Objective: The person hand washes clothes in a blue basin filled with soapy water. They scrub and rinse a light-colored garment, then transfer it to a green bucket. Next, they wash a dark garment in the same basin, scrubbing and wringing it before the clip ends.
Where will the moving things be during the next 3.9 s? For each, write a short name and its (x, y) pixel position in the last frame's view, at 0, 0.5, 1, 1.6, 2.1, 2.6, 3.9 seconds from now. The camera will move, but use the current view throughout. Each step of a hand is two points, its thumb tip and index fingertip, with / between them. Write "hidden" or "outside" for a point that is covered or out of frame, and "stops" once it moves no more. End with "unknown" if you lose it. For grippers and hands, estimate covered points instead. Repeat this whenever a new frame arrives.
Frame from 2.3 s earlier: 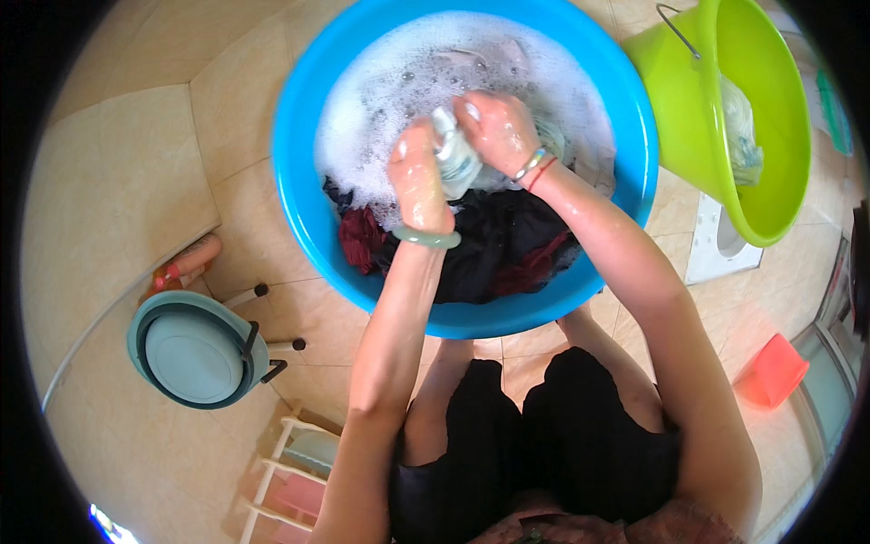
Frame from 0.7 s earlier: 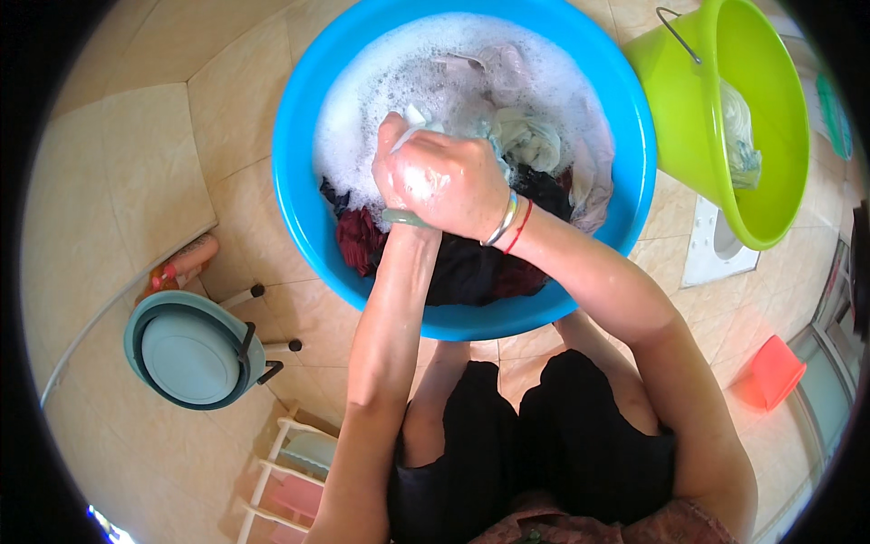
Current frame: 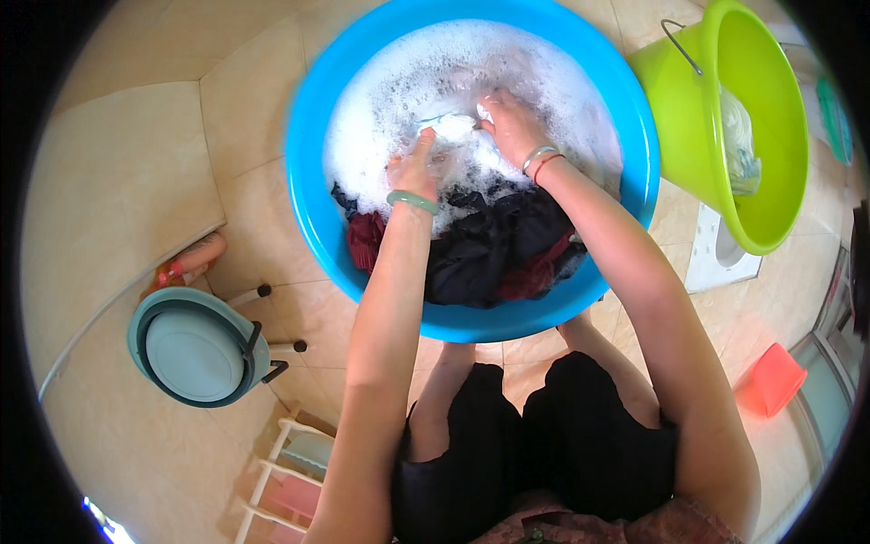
white and blue garment: (454, 129) (441, 171) (465, 169) (452, 129) (440, 170) (458, 155) (457, 139)
left hand: (430, 132)/(413, 131) (389, 119)/(424, 117) (414, 131)/(432, 127) (423, 133)/(414, 127) (389, 120)/(421, 111) (387, 127)/(421, 129) (457, 160)/(435, 118)
right hand: (486, 122)/(480, 103) (388, 268)/(390, 255) (451, 121)/(459, 116) (487, 121)/(482, 103) (393, 273)/(400, 259) (384, 217)/(408, 209) (505, 136)/(493, 96)

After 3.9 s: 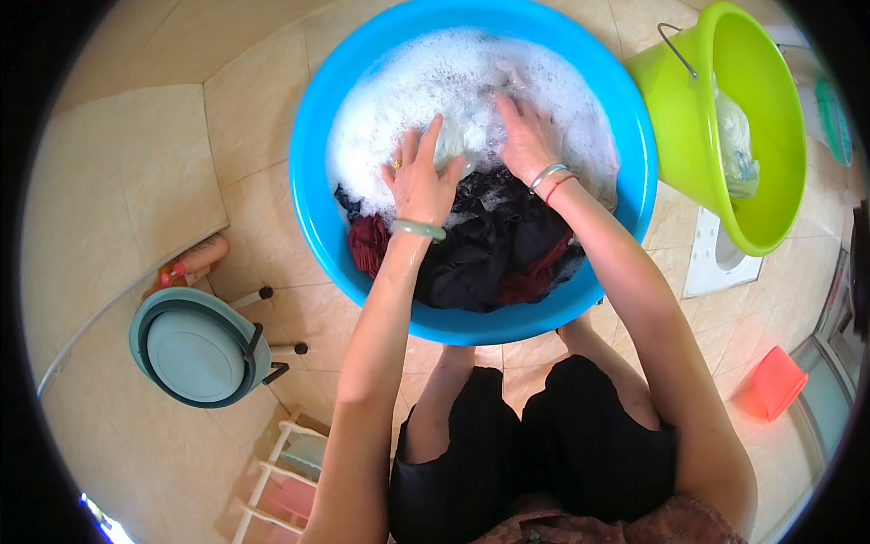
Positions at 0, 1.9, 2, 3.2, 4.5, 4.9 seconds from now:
white and blue garment: (459, 141) (447, 126) (443, 124) (440, 170) (457, 122) (441, 172)
left hand: (459, 163)/(437, 120) (465, 169)/(463, 129) (471, 171)/(471, 130) (408, 117)/(477, 133) (437, 118)/(447, 111) (403, 126)/(448, 123)
right hand: (506, 139)/(495, 99) (503, 153)/(491, 125) (503, 152)/(491, 124) (402, 298)/(399, 275) (515, 132)/(511, 114) (423, 279)/(412, 275)

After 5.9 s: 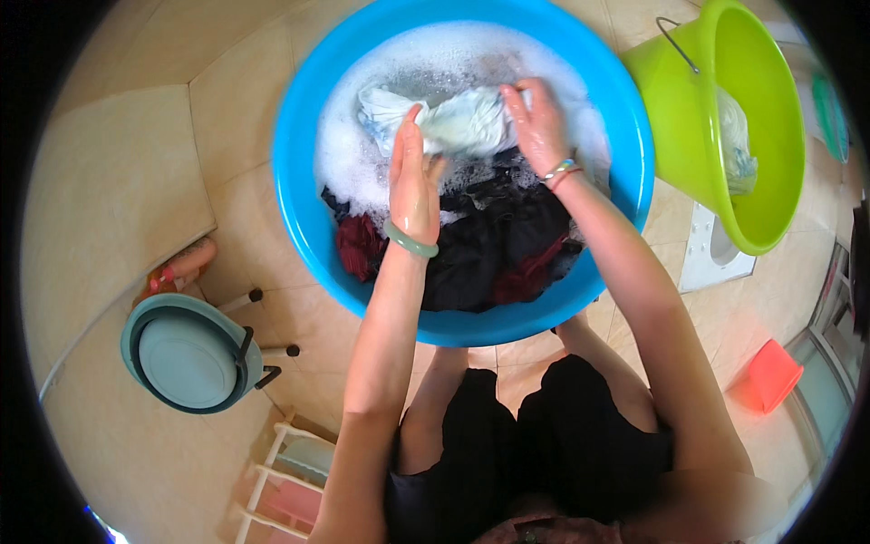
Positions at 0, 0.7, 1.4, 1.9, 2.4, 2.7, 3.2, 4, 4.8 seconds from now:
white and blue garment: (449, 122) (434, 165) (436, 180) (441, 135) (432, 173) (441, 150) (453, 144) (430, 171) (451, 152)
left hand: (408, 125)/(418, 110) (409, 115)/(452, 112) (401, 146)/(423, 131) (420, 129)/(420, 113) (399, 113)/(435, 105) (371, 126)/(410, 116) (400, 131)/(430, 148) (396, 130)/(423, 112) (398, 133)/(421, 124)
right hand: (502, 90)/(512, 88) (415, 274)/(414, 263) (426, 142)/(439, 135) (499, 135)/(499, 120) (401, 290)/(398, 278) (362, 258)/(375, 246) (481, 103)/(488, 110) (412, 291)/(406, 279) (474, 100)/(478, 103)

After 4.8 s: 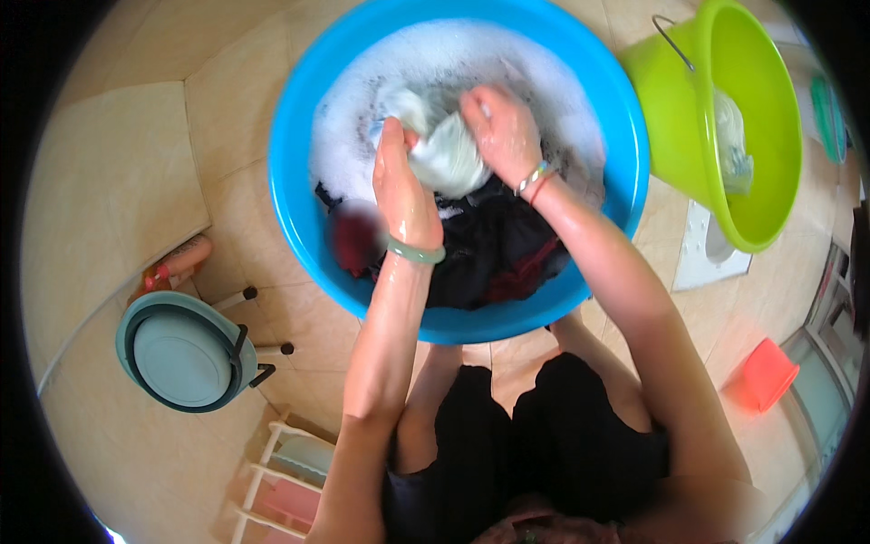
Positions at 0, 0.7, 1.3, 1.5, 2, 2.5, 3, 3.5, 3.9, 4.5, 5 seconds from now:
white and blue garment: (443, 150) (433, 128) (459, 169) (475, 175) (502, 172) (495, 192) (508, 160) (464, 156) (494, 198) (493, 228) (493, 237)
left hand: (390, 131)/(413, 122) (413, 148)/(392, 148) (404, 184)/(436, 147) (405, 190)/(447, 156) (546, 198)/(476, 145) (473, 155)/(526, 148) (408, 155)/(485, 154) (478, 156)/(407, 114) (518, 215)/(524, 203) (546, 305)/(553, 309) (536, 292)/(537, 285)
right hand: (467, 98)/(471, 101) (491, 135)/(488, 113) (502, 98)/(502, 50) (525, 98)/(499, 79) (493, 115)/(493, 91) (565, 101)/(476, 81) (523, 158)/(534, 105) (548, 108)/(515, 90) (514, 128)/(471, 122) (451, 168)/(444, 201) (429, 185)/(457, 219)

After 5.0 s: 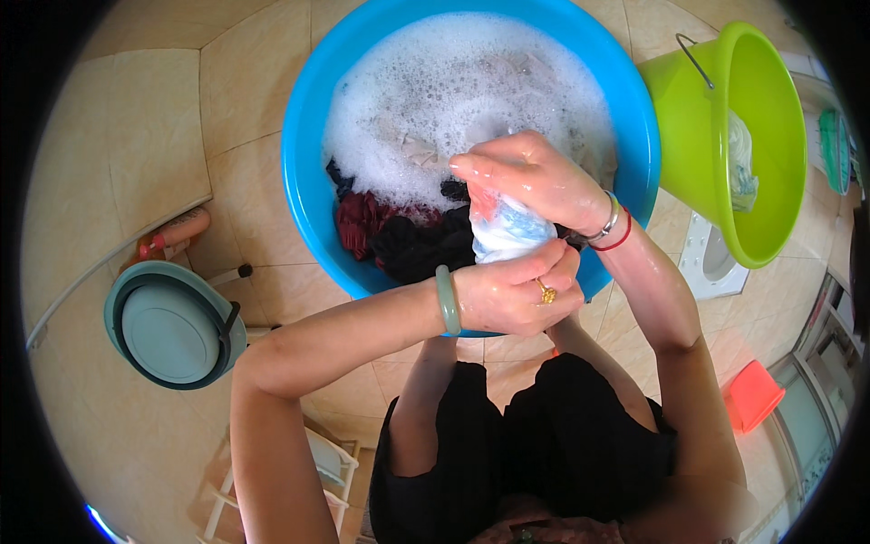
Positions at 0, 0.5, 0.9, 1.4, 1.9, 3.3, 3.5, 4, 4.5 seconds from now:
white and blue garment: (511, 227) (506, 225) (500, 213) (500, 181) (475, 199) (795, 165) (768, 127) (736, 127) (736, 127)
left hand: (545, 287)/(548, 280) (536, 276)/(536, 269) (528, 268)/(531, 263) (404, 116)/(449, 125) (368, 132)/(433, 132) (809, 176)/(776, 90) (769, 145)/(728, 66) (756, 134)/(744, 102) (443, 128)/(442, 98)
right hand: (455, 167)/(478, 205) (455, 162)/(480, 198) (464, 156)/(484, 177) (606, 99)/(570, 144) (525, 187)/(518, 144) (801, 185)/(796, 146) (765, 143)/(775, 116) (740, 106)/(768, 96) (470, 163)/(470, 115)

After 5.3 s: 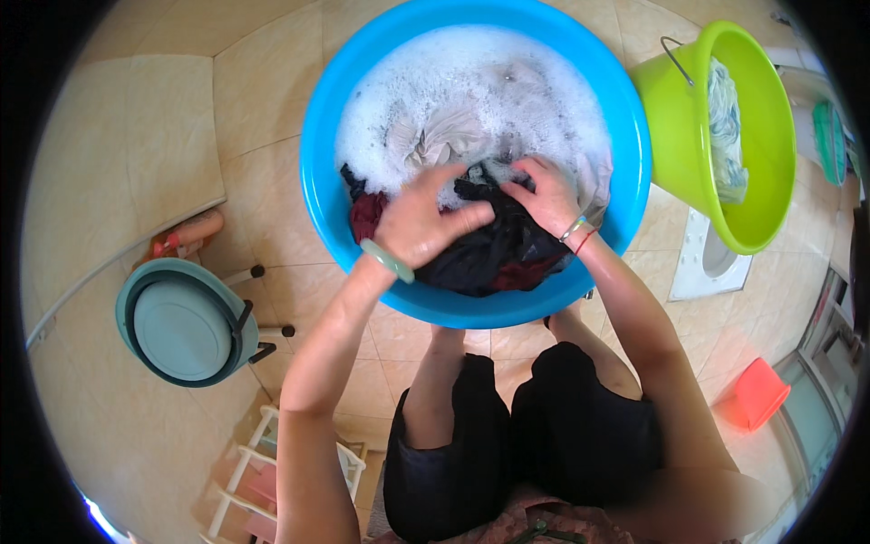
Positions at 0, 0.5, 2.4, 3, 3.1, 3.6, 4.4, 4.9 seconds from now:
black garment: (487, 238) (508, 204) (470, 169) (476, 169) (474, 150) (469, 141) (495, 163) (471, 180)
left hand: (485, 215)/(460, 168) (423, 217)/(435, 192) (442, 108)/(491, 109) (450, 142)/(456, 136) (440, 145)/(457, 128) (424, 126)/(442, 127) (453, 134)/(476, 128) (441, 150)/(465, 147)
right hand: (510, 182)/(517, 166) (604, 148)/(595, 145) (423, 260)/(403, 242) (473, 148)/(483, 155) (439, 189)/(456, 194) (496, 116)/(509, 114) (479, 114)/(488, 127) (461, 144)/(479, 159)

